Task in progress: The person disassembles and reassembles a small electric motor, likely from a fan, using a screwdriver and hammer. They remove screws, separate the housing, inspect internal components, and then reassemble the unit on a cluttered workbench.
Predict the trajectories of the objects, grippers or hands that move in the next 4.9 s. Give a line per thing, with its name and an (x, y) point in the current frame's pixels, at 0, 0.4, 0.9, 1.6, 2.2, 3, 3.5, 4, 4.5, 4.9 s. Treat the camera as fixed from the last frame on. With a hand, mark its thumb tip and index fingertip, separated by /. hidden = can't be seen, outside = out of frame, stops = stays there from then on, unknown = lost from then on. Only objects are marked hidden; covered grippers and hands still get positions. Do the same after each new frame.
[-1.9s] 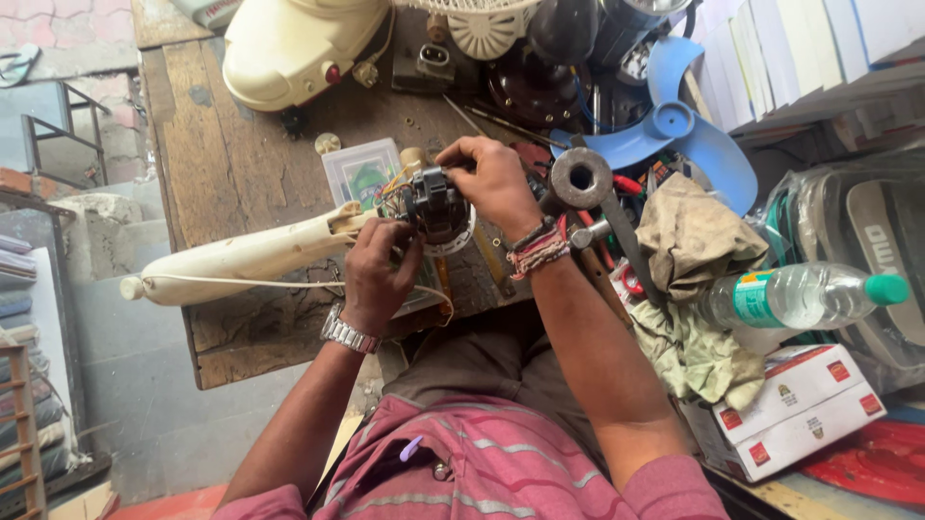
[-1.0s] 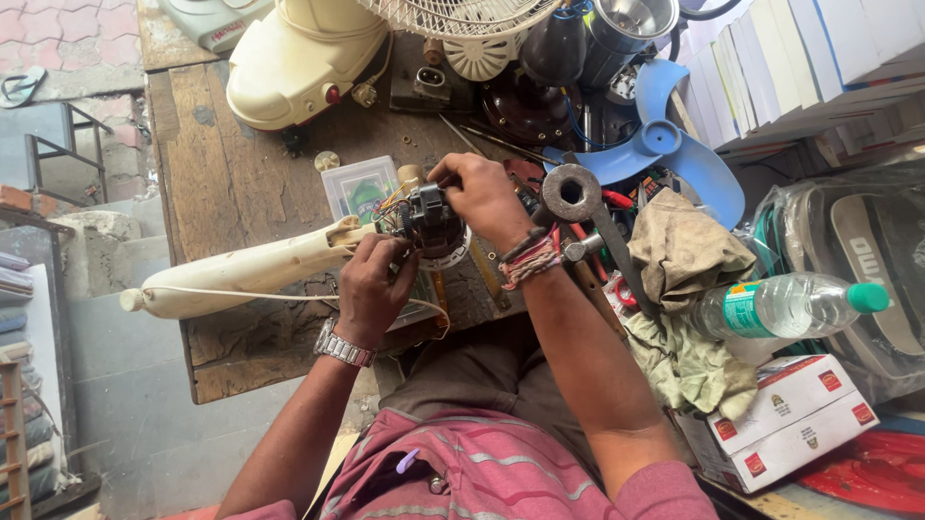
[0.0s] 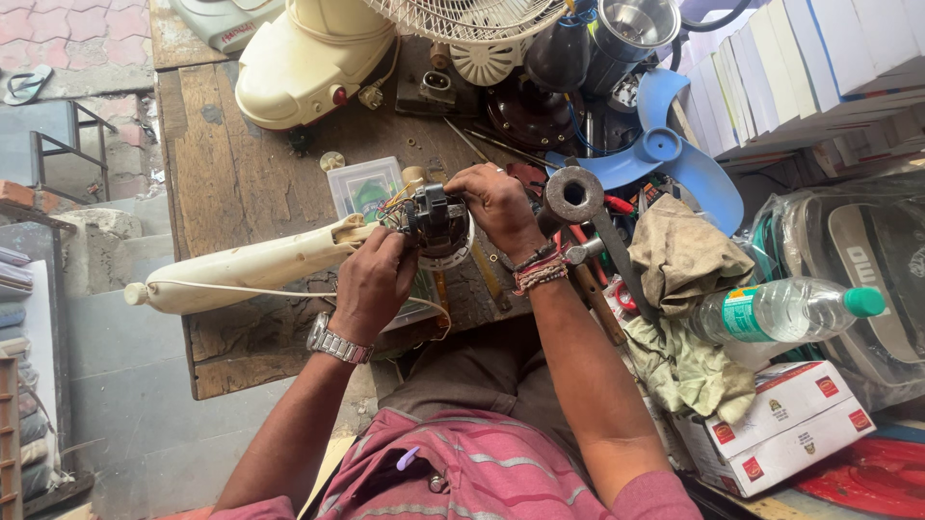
cream fan column with motor stator: (282, 260) (282, 260) (281, 263) (281, 263) (281, 263) (279, 269) (280, 266) (279, 265) (277, 263) (237, 276)
left hand: (416, 251)/(404, 249) (413, 254)/(407, 240) (411, 266)/(403, 257) (482, 297)/(479, 300) (458, 257)/(426, 206) (430, 265)/(412, 155) (429, 263)/(414, 157) (430, 261)/(422, 167) (431, 264)/(417, 158) (389, 224)/(398, 201)
right hand: (459, 196)/(448, 186) (453, 178)/(450, 170) (488, 279)/(489, 265) (493, 287)/(489, 278) (501, 307)/(501, 291) (428, 265)/(466, 179) (430, 267)/(455, 180) (436, 256)/(462, 203) (422, 271)/(466, 189) (416, 266)/(453, 183)

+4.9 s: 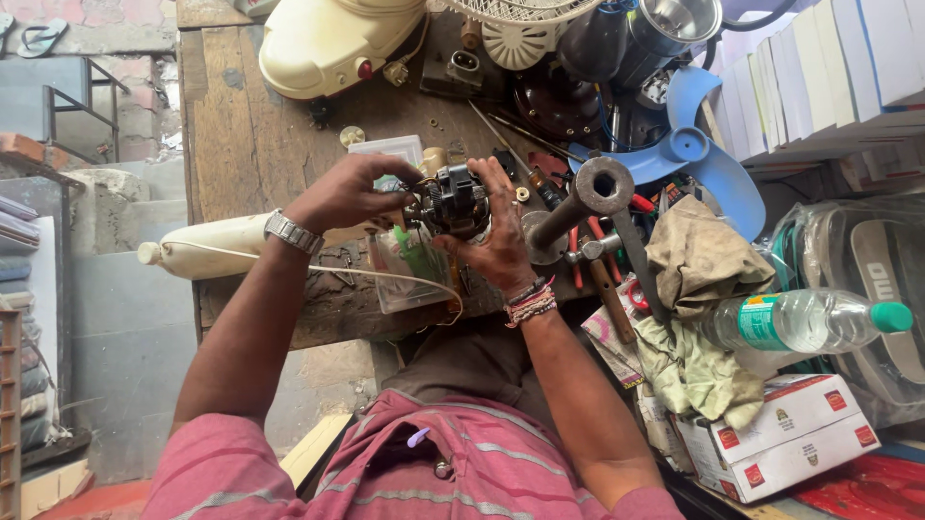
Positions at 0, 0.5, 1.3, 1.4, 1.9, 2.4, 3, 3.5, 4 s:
motor end cover with black gearbox: (454, 199) (454, 199) (458, 197) (457, 195) (457, 191) (456, 195) (404, 139) (389, 151) (383, 151)
cream fan column with motor stator: (257, 240) (256, 244) (259, 237) (259, 235) (255, 238) (300, 231) (290, 232) stops
left hand: (410, 201)/(421, 180) (416, 195)/(420, 186) (420, 187)/(422, 180) (419, 188)/(421, 181) (420, 183)/(426, 170) (438, 242)/(436, 125) (428, 189)/(357, 106) (396, 176)/(344, 137) (461, 234)/(445, 133)
right hand: (434, 246)/(478, 164) (436, 240)/(486, 155) (431, 236)/(496, 159) (432, 231)/(500, 160) (431, 231)/(495, 153) (436, 230)/(505, 150) (470, 214)/(494, 174) (461, 202)/(464, 178) (453, 197)/(448, 183)

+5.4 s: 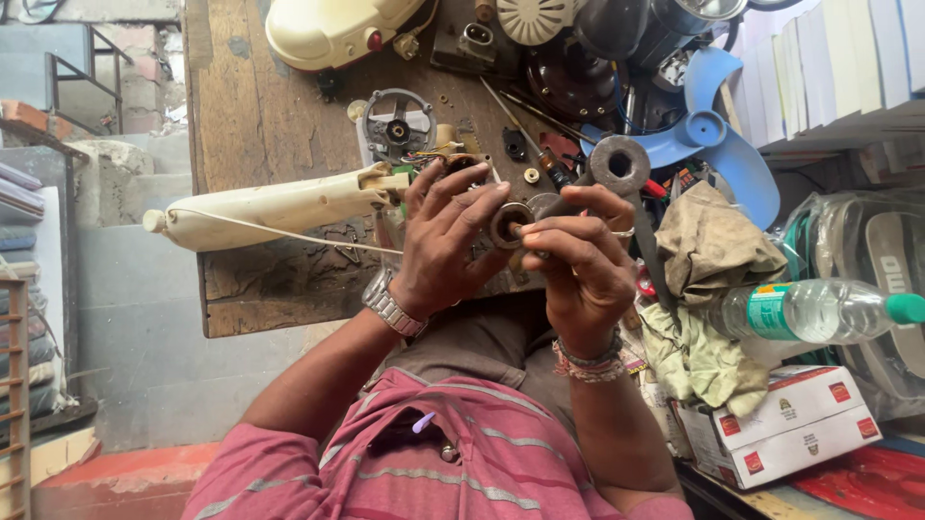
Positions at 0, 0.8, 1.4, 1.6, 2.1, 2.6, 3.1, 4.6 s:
motor rotor with steel shaft: (512, 225) (567, 131) (575, 147) (574, 143) (580, 143) (580, 139) (586, 142) (467, 112)
wooden-handled hammer: hidden (616, 261) (690, 237) (819, 214) (852, 211) outside (823, 159) (622, 270)
left hand: (514, 243)/(504, 186) (576, 157)/(578, 123) (586, 184)/(584, 119) (590, 180)/(594, 129) (598, 176)/(608, 137) (593, 174)/(611, 131) (600, 178)/(614, 133) (505, 151)/(479, 98)
right hand: (515, 247)/(526, 233) (612, 302)/(633, 273) (697, 275)/(706, 255) (788, 285)/(823, 241) (808, 229)/(849, 162) (832, 164)/(842, 136) (757, 174)/(795, 120) (558, 346)/(575, 320)

